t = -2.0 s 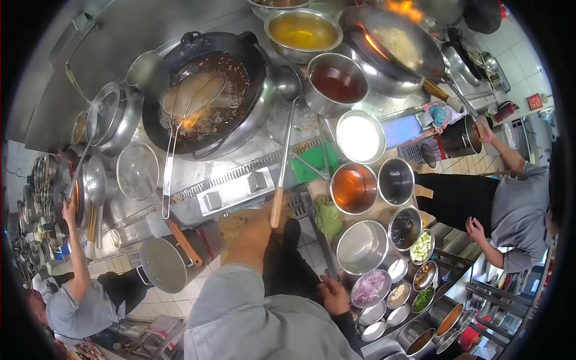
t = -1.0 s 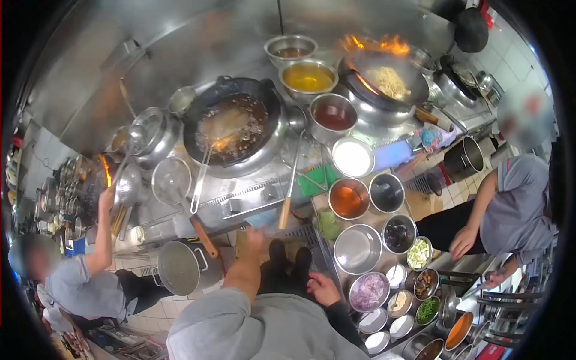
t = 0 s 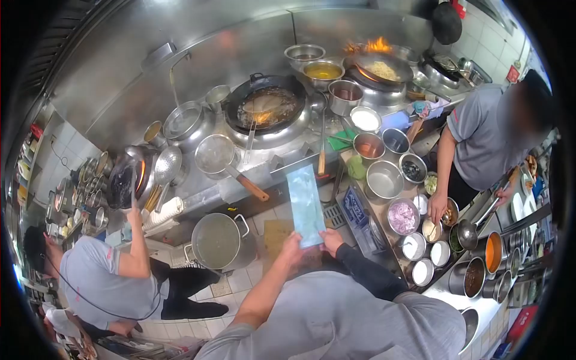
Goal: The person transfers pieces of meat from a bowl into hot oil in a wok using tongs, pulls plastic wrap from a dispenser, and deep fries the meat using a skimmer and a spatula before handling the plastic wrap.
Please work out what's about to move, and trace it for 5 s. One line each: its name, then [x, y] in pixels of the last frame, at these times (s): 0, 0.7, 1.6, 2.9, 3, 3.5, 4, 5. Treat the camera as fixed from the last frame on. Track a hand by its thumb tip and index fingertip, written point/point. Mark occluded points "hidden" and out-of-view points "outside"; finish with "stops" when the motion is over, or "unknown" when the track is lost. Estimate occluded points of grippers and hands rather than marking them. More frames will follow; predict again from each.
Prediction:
left hand: [302, 236]/[306, 228] [302, 243]/[306, 238] [304, 245]/[307, 242] [301, 248]/[303, 246] stops
right hand: [320, 231]/[316, 234] [326, 235]/[330, 237] stops

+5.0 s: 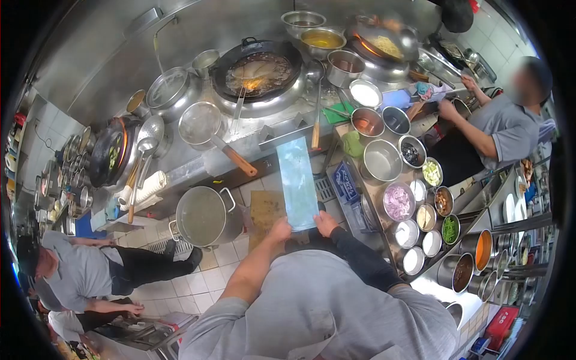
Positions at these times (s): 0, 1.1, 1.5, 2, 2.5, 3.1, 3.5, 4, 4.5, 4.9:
light blue plastic wrap sheet: [297, 184] [298, 184] [299, 184] [298, 185] [298, 185] [298, 184] [298, 185] [300, 185] [299, 184] [294, 170]
left hand: [289, 228]/[290, 226] [287, 225]/[290, 221] [288, 226]/[291, 224] [287, 226]/[290, 222] [287, 227]/[290, 223] [288, 227]/[289, 225] [287, 227]/[290, 225] [292, 230]/[293, 228] [292, 228]/[295, 227] [297, 211]/[297, 213]
right hand: [315, 216]/[319, 219] [316, 216]/[319, 219] [316, 216]/[320, 219] [316, 215]/[321, 217] [315, 215]/[319, 217] [315, 216]/[319, 218] [315, 216]/[320, 219] [318, 215]/[322, 218] [318, 215]/[322, 217] [299, 216]/[300, 220]

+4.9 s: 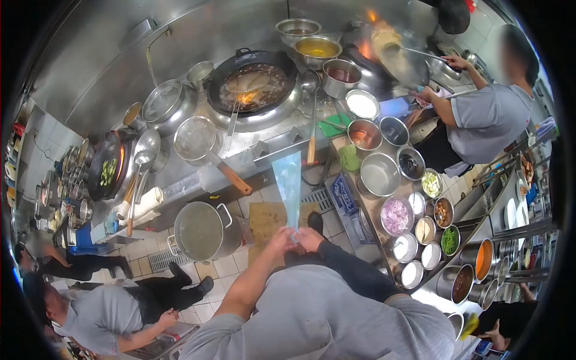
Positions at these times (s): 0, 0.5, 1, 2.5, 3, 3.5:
left hand: [293, 229]/[293, 230] [272, 231]/[270, 231] [265, 231]/[259, 226] [273, 240]/[272, 239] [273, 235]/[271, 237] [272, 242]/[270, 242]
right hand: [294, 235]/[296, 238] [317, 188]/[320, 186] [304, 170]/[304, 165] [315, 193]/[319, 189] [306, 176]/[309, 167] [303, 202]/[304, 200]

